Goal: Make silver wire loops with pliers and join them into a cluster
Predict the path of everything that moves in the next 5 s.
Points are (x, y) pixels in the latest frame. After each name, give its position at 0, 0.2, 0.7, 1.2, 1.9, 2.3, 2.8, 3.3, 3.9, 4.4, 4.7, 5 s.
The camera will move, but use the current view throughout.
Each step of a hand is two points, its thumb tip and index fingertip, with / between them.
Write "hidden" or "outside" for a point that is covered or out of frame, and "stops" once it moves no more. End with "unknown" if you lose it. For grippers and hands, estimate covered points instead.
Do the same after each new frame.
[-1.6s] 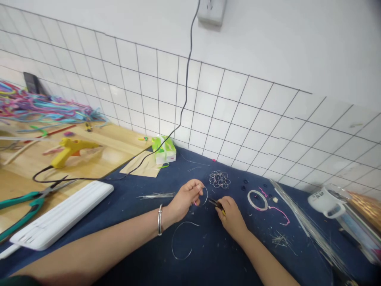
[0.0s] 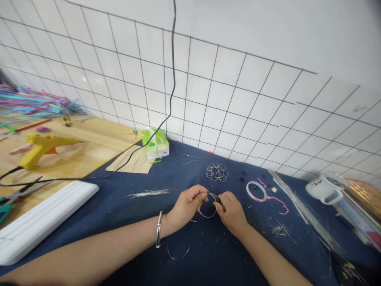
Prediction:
yellow-handled pliers: (218, 199) (217, 199) (225, 195) (224, 196) (219, 196) (223, 198) stops
silver wire loop with pink beads: (208, 206) (209, 205) (217, 197) (214, 200) (208, 197) (209, 205) (210, 204) (212, 207) (209, 207) (207, 198) (207, 200) (209, 196)
left hand: (206, 193)/(208, 196) (207, 194)/(209, 196) (209, 199)/(211, 199) (209, 196)/(208, 199) (201, 190)/(203, 194) (207, 199)/(208, 204) (208, 194)/(208, 200) (208, 194)/(213, 201) (207, 194)/(207, 198) (204, 189)/(203, 196) (203, 189)/(202, 196) (203, 186)/(204, 191)
right hand: (217, 203)/(217, 204) (217, 202)/(218, 204) (223, 197)/(221, 198) (222, 197)/(221, 199) (221, 196)/(217, 194) (217, 201)/(213, 203) (217, 200)/(212, 200) (219, 198)/(215, 202) (217, 201)/(212, 200) (215, 203)/(213, 211) (215, 204)/(213, 212) (217, 200)/(213, 203)

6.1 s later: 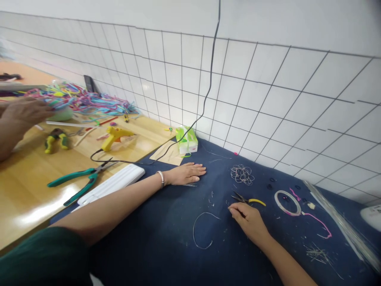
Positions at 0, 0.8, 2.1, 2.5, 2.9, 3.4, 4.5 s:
silver wire loop with pink beads: (190, 168) (195, 169) (199, 172) stops
curved open silver wire: (204, 230) (204, 230) (231, 220) (231, 222) stops
left hand: (199, 179)/(207, 173) (194, 175)/(200, 165) (235, 206)/(234, 209) stops
right hand: (234, 209)/(229, 210) (232, 211)/(227, 210) (295, 200)/(289, 197) (299, 202)/(292, 200) (292, 205)/(292, 207) (297, 204)/(294, 205) (290, 199)/(289, 201)

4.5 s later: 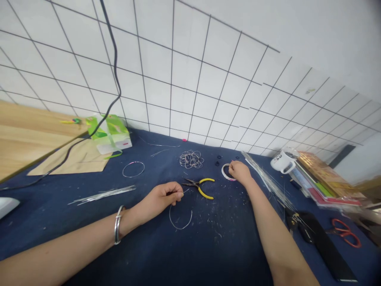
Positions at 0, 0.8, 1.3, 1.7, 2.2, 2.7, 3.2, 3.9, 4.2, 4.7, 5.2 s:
curved open silver wire: (180, 211) (180, 210) (180, 210) (180, 210) (180, 210) (180, 210) (179, 210) (180, 208) (168, 201) (174, 217) (166, 220)
left hand: (182, 193)/(181, 197) (182, 193)/(180, 197) (182, 193)/(181, 197) (182, 193)/(181, 197) (182, 194)/(181, 197) (181, 194)/(181, 197) (182, 194)/(181, 197) (180, 192)/(179, 195) (172, 184)/(172, 187) (173, 196)/(174, 200) (168, 197)/(168, 202)
right hand: (232, 168)/(232, 169) (236, 173)/(236, 175) (237, 170)/(235, 172) (236, 170)/(236, 172) (235, 169)/(234, 170) (235, 169)/(235, 171) (233, 170)/(232, 170) (215, 167)/(216, 171) (181, 192)/(183, 194) (183, 190)/(183, 192) (179, 195)/(179, 199)

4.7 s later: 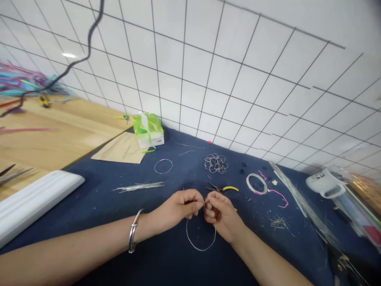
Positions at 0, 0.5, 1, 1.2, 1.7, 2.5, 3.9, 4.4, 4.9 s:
curved open silver wire: (200, 227) (192, 228) (193, 227) (193, 228) (193, 227) (192, 224) (199, 214) (199, 227) (198, 226)
left hand: (202, 204)/(202, 209) (196, 204)/(196, 210) (194, 204)/(195, 210) (194, 206)/(196, 211) (193, 205)/(196, 210) (192, 204)/(193, 210) (199, 198)/(206, 194) (199, 205)/(203, 208) (198, 204)/(202, 208)
right hand: (211, 199)/(211, 202) (207, 204)/(206, 207) (207, 203)/(206, 207) (207, 204)/(206, 207) (207, 203)/(205, 206) (208, 205)/(205, 207) (213, 196)/(213, 201) (211, 198)/(210, 202) (209, 199)/(208, 202)

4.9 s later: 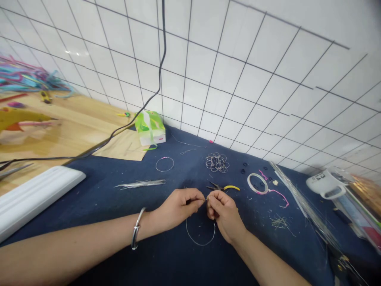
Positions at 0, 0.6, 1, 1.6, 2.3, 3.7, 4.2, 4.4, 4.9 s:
curved open silver wire: (200, 224) (198, 226) (201, 234) (199, 256) (197, 258) (192, 236) (195, 215) (190, 208) (194, 214)
left hand: (200, 202)/(204, 206) (201, 201)/(204, 205) (203, 206)/(207, 211) (207, 218)/(210, 228) (207, 219)/(209, 228) (207, 212)/(208, 217) (201, 193)/(203, 194) (200, 191)/(201, 193) (201, 195)/(201, 199)
right hand: (212, 197)/(210, 200) (217, 193)/(213, 193) (216, 200)/(210, 198) (217, 215)/(214, 216) (215, 216)/(212, 215) (210, 209)/(211, 209) (217, 211)/(215, 211) (210, 214)/(209, 212) (211, 209)/(210, 213)

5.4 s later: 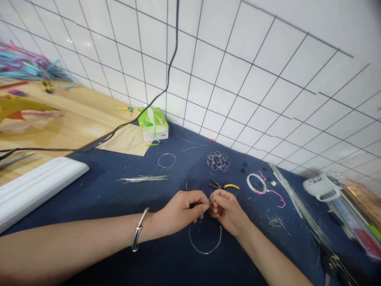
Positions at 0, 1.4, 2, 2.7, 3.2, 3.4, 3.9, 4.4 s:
curved open silver wire: (205, 230) (208, 222) (207, 220) (209, 211) (209, 220) (208, 214) (208, 217) (201, 233)
left hand: (207, 206)/(208, 213) (204, 203)/(208, 207) (206, 201)/(211, 199) (206, 197)/(211, 193) (210, 198)/(209, 203) (210, 199)/(209, 203) (207, 204)/(207, 208) (213, 214)/(212, 220)
right hand: (216, 197)/(217, 203) (212, 196)/(212, 200) (214, 196)/(211, 197) (217, 196)/(213, 193) (254, 193)/(255, 192) (264, 194)/(266, 194) (269, 190)/(269, 192) (289, 203)/(288, 202)

